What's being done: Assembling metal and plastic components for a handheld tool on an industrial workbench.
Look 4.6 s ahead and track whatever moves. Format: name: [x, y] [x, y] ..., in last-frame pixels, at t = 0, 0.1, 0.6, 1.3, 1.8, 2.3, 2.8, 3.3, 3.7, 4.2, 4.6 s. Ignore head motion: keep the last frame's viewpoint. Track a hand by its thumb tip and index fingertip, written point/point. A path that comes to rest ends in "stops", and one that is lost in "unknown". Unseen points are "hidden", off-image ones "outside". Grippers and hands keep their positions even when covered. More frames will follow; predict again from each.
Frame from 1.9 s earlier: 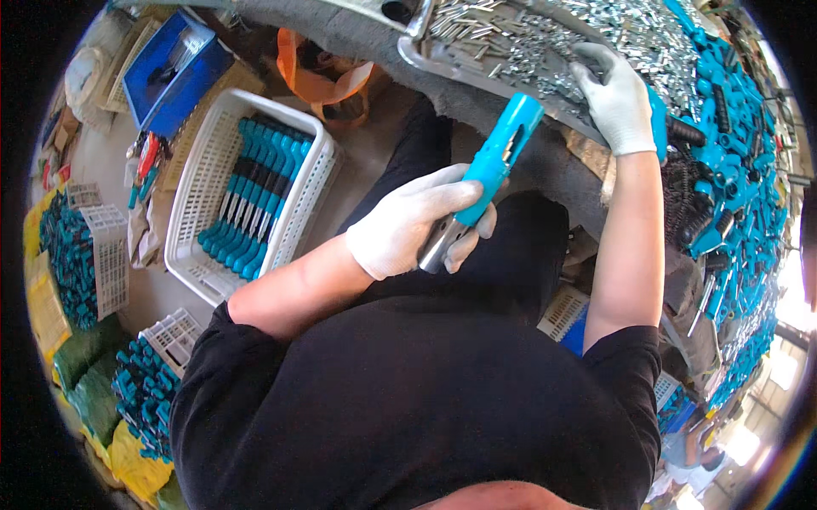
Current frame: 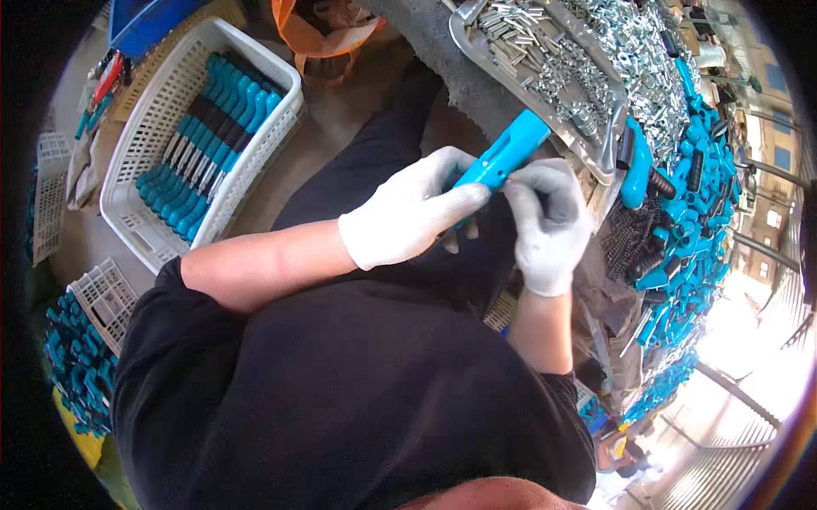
teal tubular tool body with metal shaft: [492, 166] [495, 178] [496, 223] [501, 236] [470, 190] [462, 184] [473, 201] [498, 239] [492, 161] [508, 192] [490, 198]
black grip sleeve with white lettering: [625, 148] [625, 148] [625, 148] [625, 148] [625, 148] [625, 148] [625, 148] [625, 148] [625, 148] [616, 143] [646, 165]
left hand: [485, 195]/[481, 192] [484, 211]/[478, 201] [490, 255]/[479, 218] [485, 247]/[490, 220] [462, 216]/[467, 185] [463, 205]/[465, 185] [476, 214]/[490, 201] [493, 277]/[497, 250] [524, 182]/[525, 153] [520, 184]/[511, 204] [494, 209]/[486, 217]
right hand: [521, 179]/[532, 173] [494, 196]/[509, 193] [493, 236]/[517, 220] [502, 221]/[533, 205] [569, 107]/[567, 101] [568, 100]/[576, 98] [484, 215]/[496, 203] [491, 280]/[468, 215] [446, 252]/[436, 222] [633, 142]/[643, 126] [660, 175]/[659, 173]

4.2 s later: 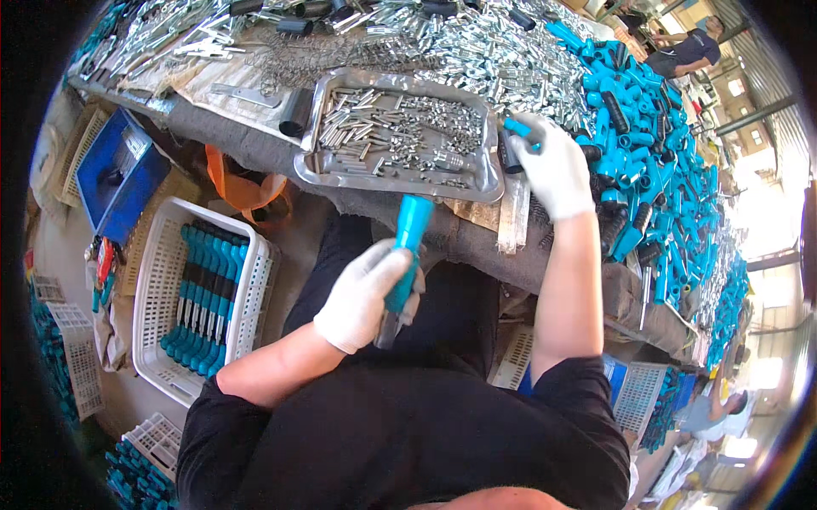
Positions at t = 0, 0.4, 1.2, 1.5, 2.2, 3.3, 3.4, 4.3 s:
teal tubular tool body with metal shaft: [405, 259] [398, 270] [420, 332] [412, 295] [397, 303] [394, 307] [394, 307] [366, 351]
black grip sleeve with white lettering: [509, 152] [545, 152] [436, 327] [423, 287] [407, 297] [401, 302] [400, 303] [373, 347]
teal pistol handle with black grip: [529, 134] [529, 134] [529, 134] [529, 134] [529, 134] [529, 134] [544, 147] [467, 343]
left hand: [405, 249]/[417, 265] [400, 277]/[407, 285] [444, 358]/[444, 306] [432, 326]/[426, 305] [416, 324]/[404, 301] [414, 332]/[402, 312] [415, 332]/[407, 312] [387, 370]/[382, 349]
right hand: [516, 141]/[521, 120] [554, 153]/[558, 150] [429, 320]/[442, 305] [448, 182]/[450, 167] [450, 286]/[448, 276] [495, 201]/[508, 162] [537, 163]/[564, 144] [487, 374]/[497, 327]

